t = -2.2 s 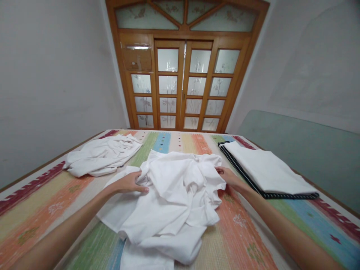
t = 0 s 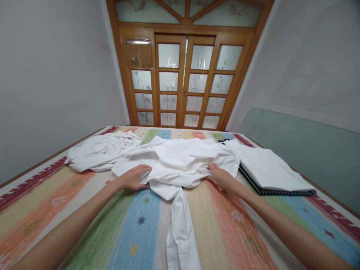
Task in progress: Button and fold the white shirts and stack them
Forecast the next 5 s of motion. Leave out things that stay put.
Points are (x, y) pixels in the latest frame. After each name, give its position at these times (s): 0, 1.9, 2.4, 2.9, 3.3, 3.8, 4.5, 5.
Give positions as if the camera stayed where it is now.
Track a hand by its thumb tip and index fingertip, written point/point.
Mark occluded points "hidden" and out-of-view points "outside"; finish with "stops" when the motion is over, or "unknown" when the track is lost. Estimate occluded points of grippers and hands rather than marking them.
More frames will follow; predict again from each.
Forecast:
white long-sleeved button-up shirt: (179, 163) (177, 156) (183, 162) (189, 169) (189, 179) (191, 178) (188, 181) (188, 181)
left hand: (145, 182)/(150, 173) (164, 176)/(166, 172) unknown
right hand: (209, 176)/(207, 172) (218, 140)/(215, 139) unknown

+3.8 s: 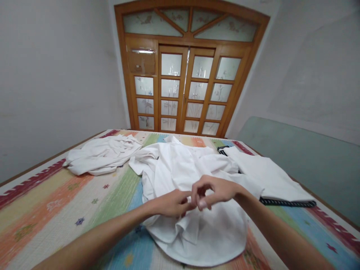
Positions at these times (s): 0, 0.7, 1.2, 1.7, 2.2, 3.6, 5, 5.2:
white long-sleeved button-up shirt: (190, 184) (187, 188) (187, 188) (187, 187) (186, 188) (181, 186) (173, 191) (173, 191)
left hand: (187, 195)/(186, 189) (148, 178)/(150, 169) (95, 145)/(95, 140) (148, 155)/(147, 149) (139, 160)/(139, 158) (138, 174)/(146, 165) (194, 156)/(194, 159) (171, 158)/(169, 161)
right hand: (199, 207)/(194, 206) (179, 180)/(177, 173) (180, 179)/(178, 171) (174, 186)/(175, 172) (175, 185)/(175, 173) (276, 162)/(282, 163) (196, 268)/(191, 267) outside

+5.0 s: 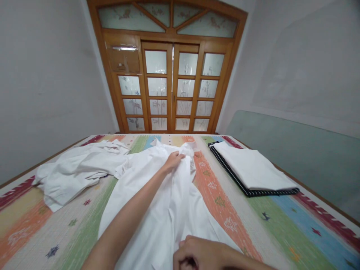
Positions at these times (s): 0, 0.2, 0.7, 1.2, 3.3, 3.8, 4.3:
white long-sleeved button-up shirt: (163, 199) (163, 198) (164, 197) (166, 195) (169, 193) (170, 194) (169, 190)
left hand: (184, 158)/(184, 161) (160, 162)/(158, 166) (157, 168)/(157, 167) (155, 166)/(156, 163) (162, 170)/(161, 170) (168, 176)/(164, 169) (168, 178)/(167, 167)
right hand: outside outside (186, 174)/(193, 183) (195, 156)/(198, 159) (215, 131)/(218, 132) (215, 135)/(217, 137) unknown

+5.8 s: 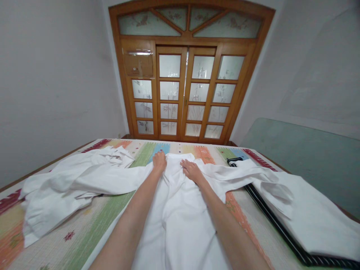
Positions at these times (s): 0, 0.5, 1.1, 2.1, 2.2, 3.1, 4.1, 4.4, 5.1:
white long-sleeved button-up shirt: (174, 204) (172, 204) (171, 208) (169, 204) (171, 204) (171, 204) (173, 205) (173, 209) (172, 214)
left hand: (163, 159)/(163, 157) (162, 155)/(161, 151) (159, 165)/(163, 161) (174, 174)/(172, 176) (173, 173)/(172, 176) (173, 173)/(174, 165) (174, 168)/(177, 163) (173, 167)/(175, 162) (147, 166)/(149, 163)
right hand: (184, 169)/(179, 164) (185, 167)/(182, 165) (187, 165)/(184, 165) (181, 163)/(178, 163) (182, 162)/(180, 162) (180, 162)/(180, 159) (179, 165)/(178, 163) (180, 173)/(179, 167) (196, 195)/(198, 183)

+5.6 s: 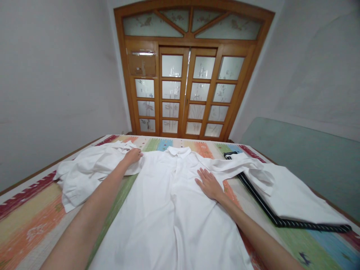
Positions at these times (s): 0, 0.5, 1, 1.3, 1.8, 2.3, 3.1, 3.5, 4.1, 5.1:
white long-sleeved button-up shirt: (174, 195) (174, 193) (174, 192) (174, 192) (175, 192) (174, 195) (177, 189) (177, 188) stops
left hand: (141, 155)/(140, 157) (143, 151)/(137, 158) (154, 154)/(148, 156) (150, 159)/(149, 159) (145, 146)/(147, 145) (159, 159)/(157, 155) (163, 159)/(156, 152) (159, 153)/(154, 150) (165, 153)/(163, 150) (157, 147)/(157, 147)
right hand: (196, 180)/(198, 172) (195, 180)/(198, 171) (195, 180)/(197, 171) (195, 180)/(197, 171) (196, 180)/(197, 171) (195, 175)/(200, 167) (211, 158)/(212, 156) (216, 159)/(216, 157) (192, 157)/(197, 154) (196, 157)/(204, 154)

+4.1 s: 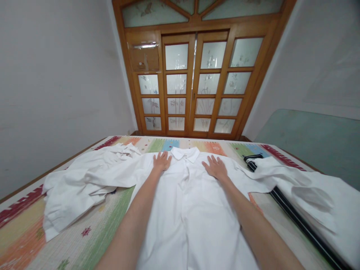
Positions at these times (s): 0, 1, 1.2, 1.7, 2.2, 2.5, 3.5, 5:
white long-sleeved button-up shirt: (184, 200) (185, 197) (184, 198) (185, 205) (187, 220) (189, 225) (192, 260) (194, 266)
left hand: (170, 157)/(168, 152) (160, 149)/(161, 150) (163, 151)/(164, 151) (164, 184)/(163, 174) (139, 246)/(145, 216) (128, 256)/(122, 224) outside outside
right hand: (203, 162)/(208, 157) (208, 162)/(217, 158) (208, 162)/(217, 158) (208, 165)/(211, 160) (234, 260)/(224, 225) outside outside outside

